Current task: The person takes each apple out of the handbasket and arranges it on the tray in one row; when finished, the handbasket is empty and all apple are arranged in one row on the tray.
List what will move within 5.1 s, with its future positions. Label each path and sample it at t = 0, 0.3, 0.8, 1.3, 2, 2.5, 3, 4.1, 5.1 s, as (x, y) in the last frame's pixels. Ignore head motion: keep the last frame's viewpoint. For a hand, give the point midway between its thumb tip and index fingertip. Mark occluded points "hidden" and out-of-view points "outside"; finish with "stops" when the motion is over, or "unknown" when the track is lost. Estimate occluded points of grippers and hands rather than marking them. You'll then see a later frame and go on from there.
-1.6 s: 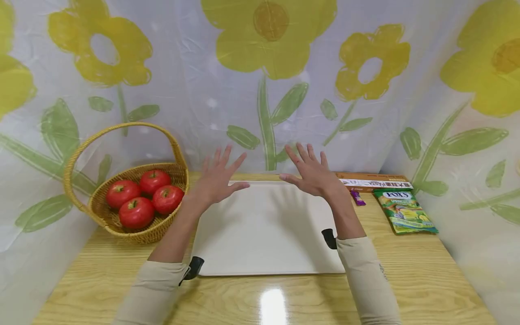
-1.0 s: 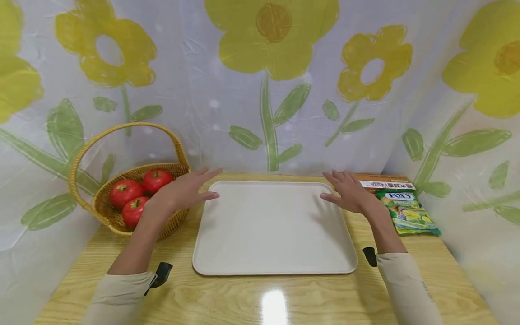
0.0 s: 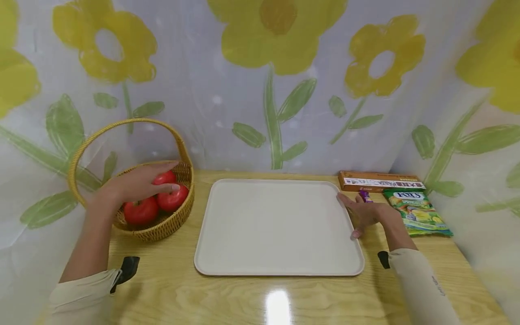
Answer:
red apple: (171, 198) (171, 198) (171, 198) (171, 198) (174, 195) (176, 196) (175, 193) (184, 183) (266, 188)
left hand: (176, 175) (173, 174) (175, 177) (176, 184) (178, 195) (177, 197) (177, 196) (185, 186) (263, 189)

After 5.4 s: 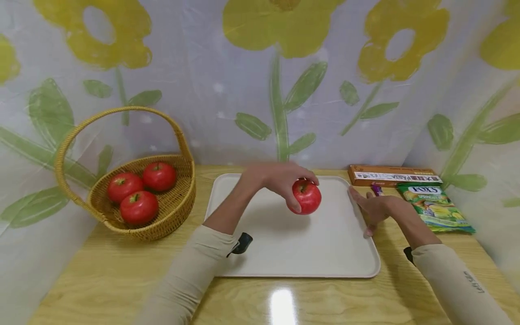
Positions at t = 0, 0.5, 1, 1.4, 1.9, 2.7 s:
red apple: (305, 197) (341, 205) (348, 204) stops
left hand: (302, 198) (340, 204) (345, 202) (347, 200) (342, 191) (301, 168)

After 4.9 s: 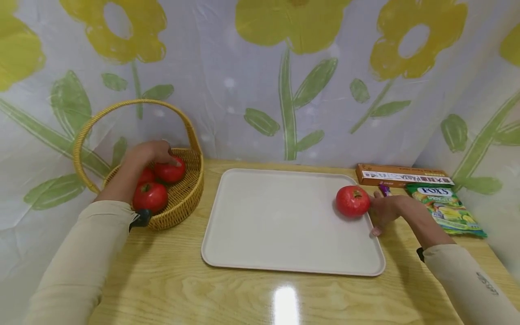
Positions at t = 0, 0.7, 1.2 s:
red apple: (170, 170) (170, 170) (165, 160)

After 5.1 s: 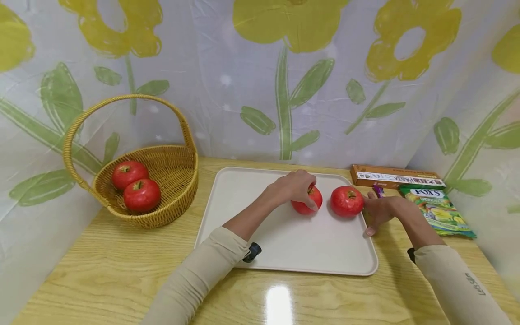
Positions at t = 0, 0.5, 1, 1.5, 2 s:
left hand: (307, 199) (309, 191) (307, 186) (300, 181) (280, 170)

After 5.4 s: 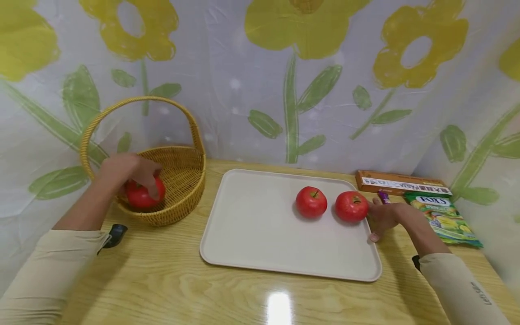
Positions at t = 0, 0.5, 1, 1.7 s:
red apple: (146, 191) (140, 185) (148, 186) (177, 178)
left hand: (154, 186) (153, 176) (158, 182) (183, 179)

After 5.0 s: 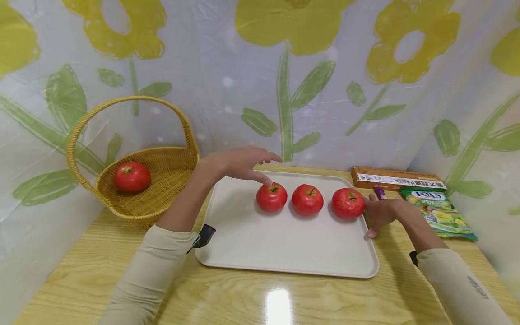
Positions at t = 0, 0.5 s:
left hand: (270, 174) (261, 159)

